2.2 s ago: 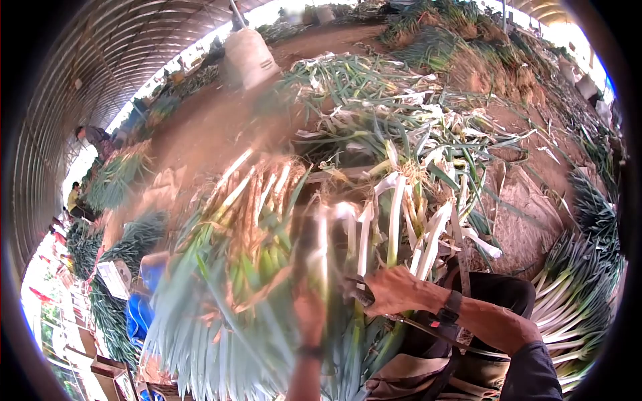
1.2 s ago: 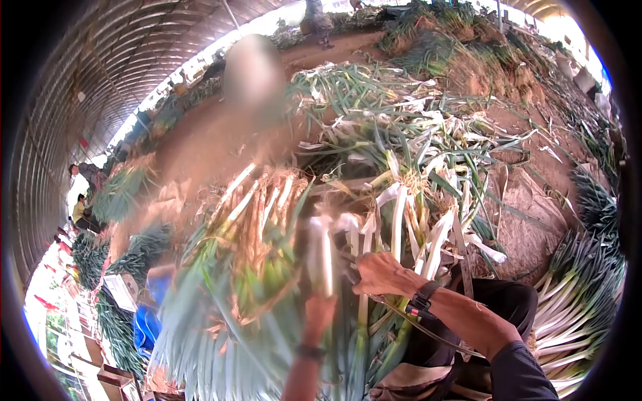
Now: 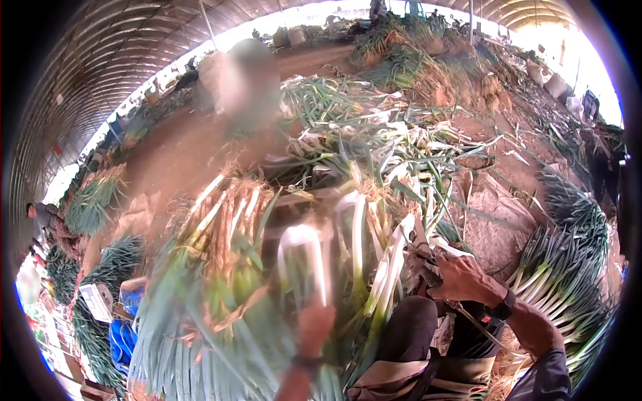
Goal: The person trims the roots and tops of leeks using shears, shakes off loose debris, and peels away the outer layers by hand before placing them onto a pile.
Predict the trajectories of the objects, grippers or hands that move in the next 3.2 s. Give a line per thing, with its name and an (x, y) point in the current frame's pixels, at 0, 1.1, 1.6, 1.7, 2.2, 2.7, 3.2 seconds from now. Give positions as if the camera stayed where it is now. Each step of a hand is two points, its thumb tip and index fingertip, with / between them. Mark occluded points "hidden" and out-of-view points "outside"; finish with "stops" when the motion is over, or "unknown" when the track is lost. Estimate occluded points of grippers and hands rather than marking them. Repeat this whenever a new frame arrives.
bunch of white peeled leeks: (321, 293) (330, 264) (342, 260) (339, 255) (254, 239) (309, 258) (344, 266)
small bunch of partly peeled leeks: (384, 281) (384, 281) (395, 259) (396, 255) (422, 243) (390, 250) (364, 256)
left hand: (333, 308)/(319, 302) (340, 285)/(340, 272) (361, 274)/(349, 272) (357, 273)/(345, 270) (280, 261)/(262, 255) (331, 282)/(314, 277) (353, 290)/(346, 286)
right hand: (436, 292)/(437, 253) (396, 276)/(397, 277) (392, 272)/(386, 274) (394, 269)/(387, 270) (409, 253)/(406, 255) (376, 259)/(367, 250) (353, 276)/(348, 261)

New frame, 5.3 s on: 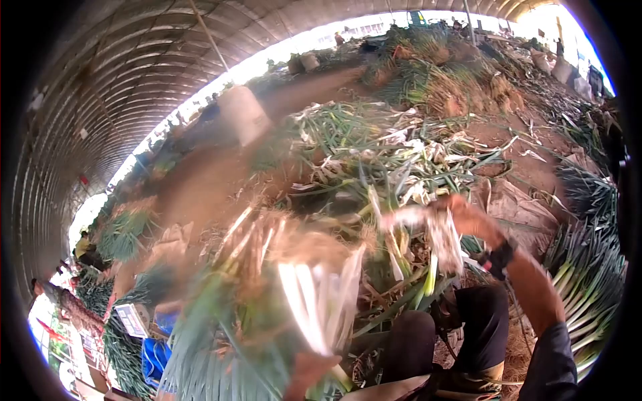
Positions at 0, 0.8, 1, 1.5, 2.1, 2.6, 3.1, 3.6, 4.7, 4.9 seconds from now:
bunch of white peeled leeks: (323, 336) (321, 341) (318, 347) (274, 358) (272, 361) (304, 354) (341, 358) (326, 353) (184, 270) (197, 246)
bunch of loose outer leek leaves: (443, 246) (392, 272) (410, 254) (431, 249) (332, 201) (351, 176) (351, 176) (351, 176) hidden hidden
left hand: (336, 362)/(328, 355) (339, 372)/(334, 361) (341, 376)/(333, 371) (284, 377)/(302, 371) (301, 371)/(292, 364) (300, 381)/(322, 373) (364, 382)/(359, 371) (349, 374)/(338, 365) (193, 263)/(190, 253) (216, 235)/(208, 228)
right hand: (435, 210)/(425, 212) (376, 255)/(367, 254) (401, 193)/(398, 198) (451, 182)/(442, 183) (361, 130)/(353, 108) (329, 245)/(332, 238) (375, 244)/(377, 245) (420, 182)/(401, 167) (404, 336)/(398, 314) (355, 368)/(345, 335)

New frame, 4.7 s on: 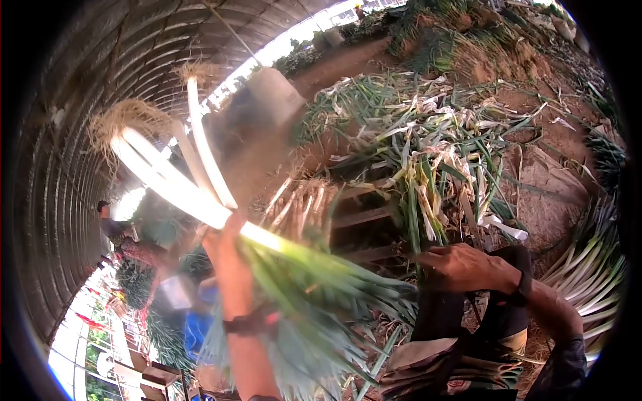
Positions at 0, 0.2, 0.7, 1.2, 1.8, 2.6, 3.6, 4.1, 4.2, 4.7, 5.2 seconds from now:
bunch of white peeled leeks: (229, 221) (241, 195) (250, 189) (303, 185) (443, 175) (458, 185) (597, 330) (599, 309) stops
left hand: (237, 212)/(234, 207) (257, 183)/(249, 182) (268, 185)/(258, 181) (313, 196)/(308, 198) (441, 224)/(419, 166) (437, 260)/(428, 217) (406, 259)/(400, 249) (408, 276)/(400, 264) unknown
right hand: (428, 284)/(422, 260) (378, 307)/(369, 272) (403, 341)/(401, 339) (407, 250)/(376, 226) (433, 190)/(401, 175) (494, 172)/(500, 165) unknown

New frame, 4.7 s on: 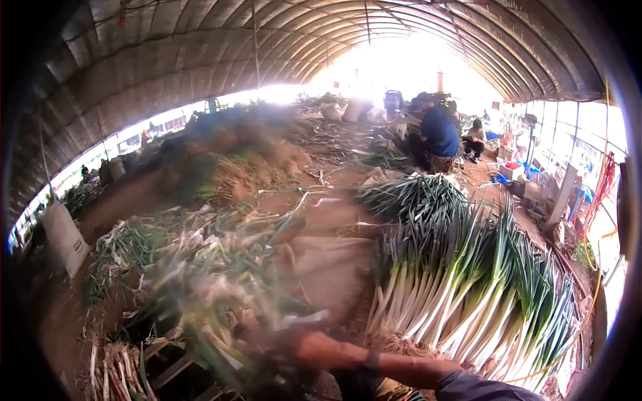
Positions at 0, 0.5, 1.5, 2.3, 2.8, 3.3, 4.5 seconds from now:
metal shears: hidden hidden hidden hidden (227, 331) (212, 345) (210, 342)
small bunch of muddy leeks: hidden hidden hidden (123, 382) (123, 382) (114, 390) (179, 381)
left hand: outside/(227, 396) outside/(221, 395) outside/(212, 393) (202, 393)/(191, 384) outside outside (172, 374)/(155, 366)
right hand: (295, 357)/(284, 339) (295, 381)/(283, 365) (260, 377)/(236, 359) (243, 396)/(236, 379) (221, 343)/(216, 329) (203, 339)/(204, 337) (204, 346)/(207, 337)

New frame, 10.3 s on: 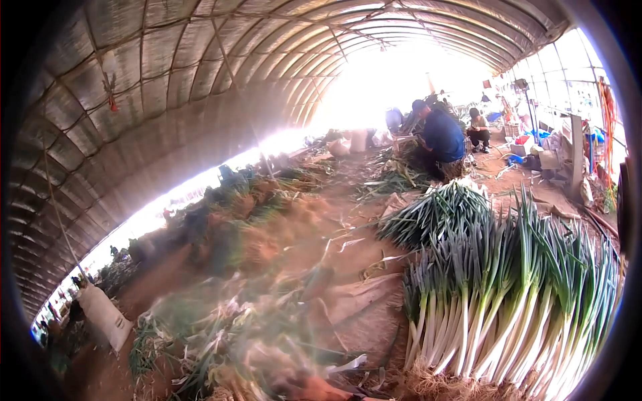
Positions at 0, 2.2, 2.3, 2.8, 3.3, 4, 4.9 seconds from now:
metal shears: hidden hidden hidden (292, 392) (283, 395) (284, 398) outside

